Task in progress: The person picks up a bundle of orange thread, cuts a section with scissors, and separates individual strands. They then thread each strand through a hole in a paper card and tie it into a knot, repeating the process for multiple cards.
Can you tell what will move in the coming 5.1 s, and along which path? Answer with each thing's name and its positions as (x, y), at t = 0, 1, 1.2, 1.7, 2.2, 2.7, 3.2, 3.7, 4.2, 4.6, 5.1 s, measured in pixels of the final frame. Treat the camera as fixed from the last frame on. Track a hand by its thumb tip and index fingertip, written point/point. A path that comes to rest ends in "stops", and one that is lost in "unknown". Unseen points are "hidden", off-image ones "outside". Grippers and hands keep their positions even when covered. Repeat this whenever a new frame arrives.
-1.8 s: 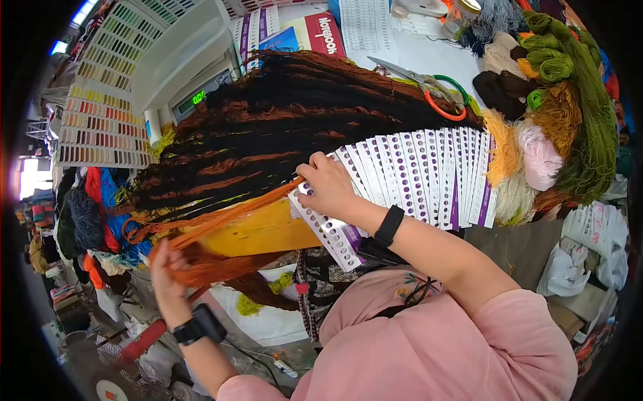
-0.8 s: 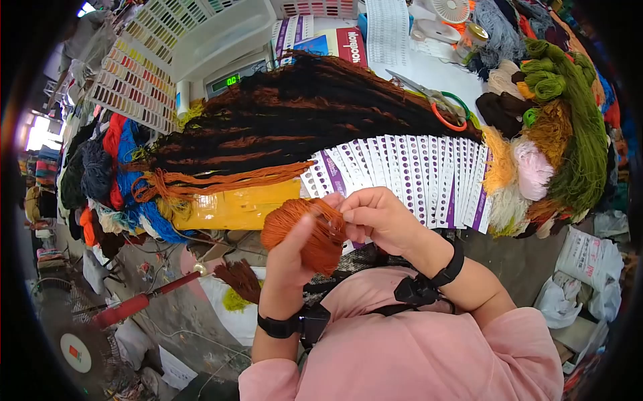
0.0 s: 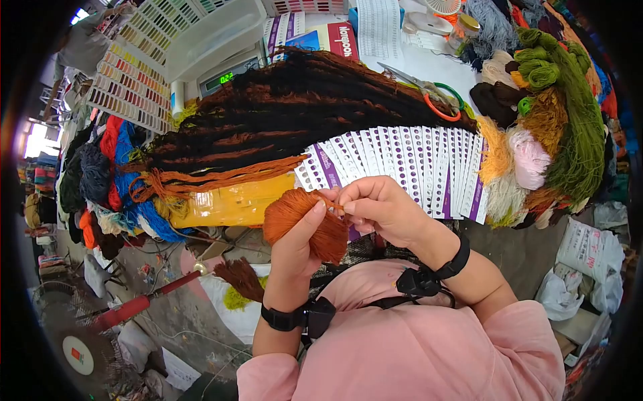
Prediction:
orange thread bundle: (306, 223) (307, 221) (305, 223) (310, 226) (309, 225) (308, 227) (311, 226) (308, 226) (310, 225) (311, 227) (285, 225)
left hand: (320, 205)/(327, 191) (319, 200)/(328, 189) (312, 203)/(325, 194) (309, 201)/(331, 190) (322, 203)/(329, 191) (293, 198)/(328, 189) (311, 202)/(332, 190) (320, 206)/(327, 194) (320, 204)/(326, 195) (328, 214)/(330, 202) (305, 211)/(318, 207)
right hand: (347, 207)/(345, 210) (342, 205)/(342, 207) (349, 196)/(345, 194) (341, 207)/(339, 207) (341, 207)/(338, 205) (355, 200)/(346, 198) (341, 207)/(331, 203) (340, 204)/(333, 203) (342, 206)/(336, 210) (342, 209)/(338, 211) (366, 218)/(365, 221)

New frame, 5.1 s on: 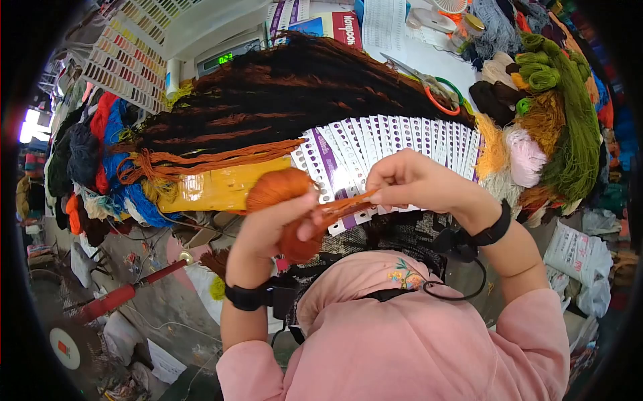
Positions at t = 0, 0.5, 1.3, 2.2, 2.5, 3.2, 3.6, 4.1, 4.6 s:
orange thread bundle: (285, 206) (217, 266) (288, 162) (278, 157) (291, 154) (165, 194) (266, 196) (302, 198) (310, 202)
length of orange strands: (350, 204) (446, 129) (409, 103) (398, 115) (403, 115) (223, 155) (227, 151) stops
white and purple punched card: hidden hidden (343, 170) (342, 174) (340, 181) (335, 185) (335, 181) hidden hidden
left hand: (308, 190)/(321, 188) (171, 279)/(173, 276) (318, 144)/(321, 150) (292, 132)/(295, 133) (320, 141)/(329, 135) (125, 155)/(130, 154) (248, 164)/(282, 153) (311, 177)/(329, 165) (326, 184)/(337, 166)
right hand: (374, 199)/(372, 203) (559, 88)/(557, 88) (339, 131)/(339, 124) (327, 145)/(328, 130) (327, 136)/(327, 139) (321, 149)/(323, 130) (327, 161)/(327, 157) (346, 179)/(341, 184) (350, 183)/(347, 189)

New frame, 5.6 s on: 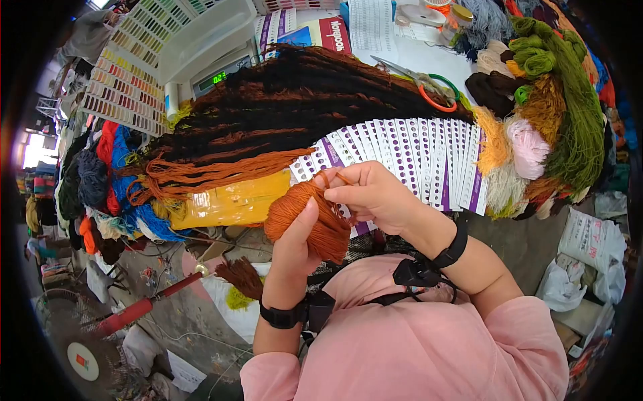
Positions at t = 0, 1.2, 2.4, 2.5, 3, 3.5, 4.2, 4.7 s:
orange thread bundle: (308, 219) (304, 220) (305, 221) (304, 221) (300, 224) (300, 224) (248, 240) (236, 222)
length of orange strands: hidden hidden hidden hidden hidden hidden (371, 163) (464, 92)
left hand: (307, 198)/(327, 174) (294, 197)/(328, 175) (315, 200)/(322, 182) (312, 199)/(320, 182) (285, 201)/(316, 183) (289, 203)/(318, 172) (186, 236)/(188, 232) (234, 172)/(246, 164)
right hand: (333, 186)/(324, 192) (333, 203)/(333, 209) (338, 196)/(332, 198) (338, 196)/(332, 198) (342, 187)/(331, 189) (331, 195)/(327, 199) (456, 109)/(443, 107) (403, 95)/(403, 94)

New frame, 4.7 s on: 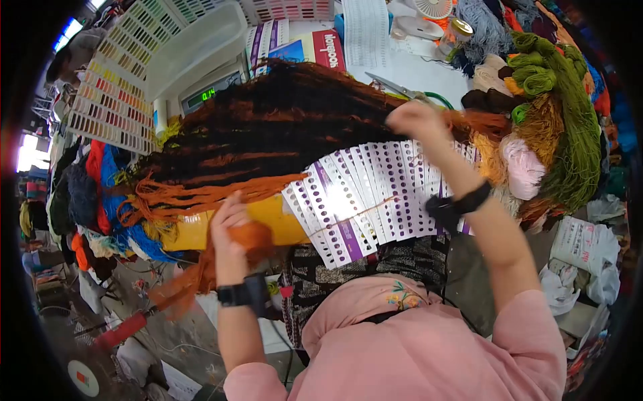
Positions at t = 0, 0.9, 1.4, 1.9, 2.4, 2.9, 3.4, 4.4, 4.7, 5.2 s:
orange thread bundle: (229, 253) (291, 192) (279, 194) (277, 200) (156, 242) (294, 235) (307, 245) (305, 261) stops
length of orange strands: (464, 121) (412, 140) (397, 146) (395, 147) (213, 196) (225, 197) stops
white and purple punched card: hidden (351, 209) (343, 207) (344, 215) (332, 216) hidden hidden hidden hidden hidden
left hand: (225, 201)/(237, 192) (318, 167)/(321, 171) (288, 167)/(296, 159) (292, 170)/(292, 175) (114, 212)/(121, 206) (283, 213)/(309, 197) (312, 222)/(324, 204) (312, 240)/(331, 222) (312, 240)/(328, 217) (317, 239)/(330, 225)
right hand: (400, 121)/(400, 120) (332, 181)/(329, 161) (330, 168)/(331, 165) (323, 178)/(328, 160) (322, 184)/(325, 160) (320, 212)/(322, 221) (342, 223)/(334, 227) (349, 244)/(347, 248) (347, 238)/(340, 241) (349, 243)/(341, 242)

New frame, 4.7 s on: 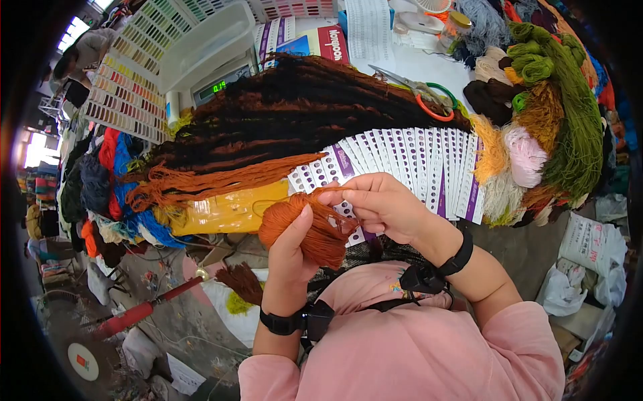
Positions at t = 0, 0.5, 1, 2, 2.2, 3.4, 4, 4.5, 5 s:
left hand: (310, 207)/(326, 187) (315, 206)/(328, 195) (306, 204)/(328, 189) (321, 207)/(330, 193) (322, 211)/(329, 194) (297, 207)/(323, 187) (319, 213)/(331, 199) (318, 211)/(329, 196) (319, 208)/(331, 194)
right hand: (342, 205)/(336, 209) (344, 211)/(337, 210) (350, 202)/(342, 203) (342, 210)/(340, 213) (344, 208)/(340, 210) (342, 208)/(332, 206) (340, 216)/(334, 212) (345, 208)/(342, 210) (349, 204)/(349, 212)

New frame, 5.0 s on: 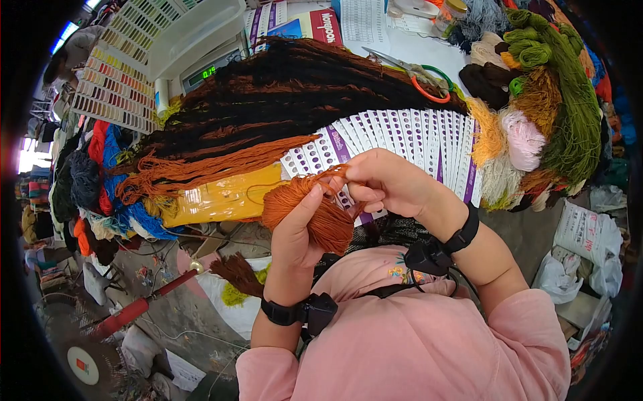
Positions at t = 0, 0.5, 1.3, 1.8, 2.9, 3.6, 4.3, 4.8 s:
orange thread bundle: (307, 212) (303, 210) (234, 241) (308, 156) (288, 152) (210, 193) (275, 219) (303, 206)
length of orange strands: hidden (353, 186) (476, 75) (419, 78) (411, 74) (239, 150) (210, 159) (210, 159)
white and purple punched card: hidden hidden hidden (363, 162) (349, 169) (337, 178) hidden hidden
left hand: (315, 187)/(327, 172) (318, 189)/(324, 200) (201, 205)/(215, 192) (339, 129)/(343, 139) (304, 125)/(312, 123) (189, 156)/(195, 167) (266, 176)/(291, 167) (319, 182)/(323, 168)
right hand: (347, 182)/(347, 190) (368, 201)/(364, 204) (482, 48)/(475, 45) (353, 124)/(354, 119) (338, 131)/(339, 129) (331, 148)/(335, 126) (329, 166)/(330, 164) (343, 185)/(340, 189)

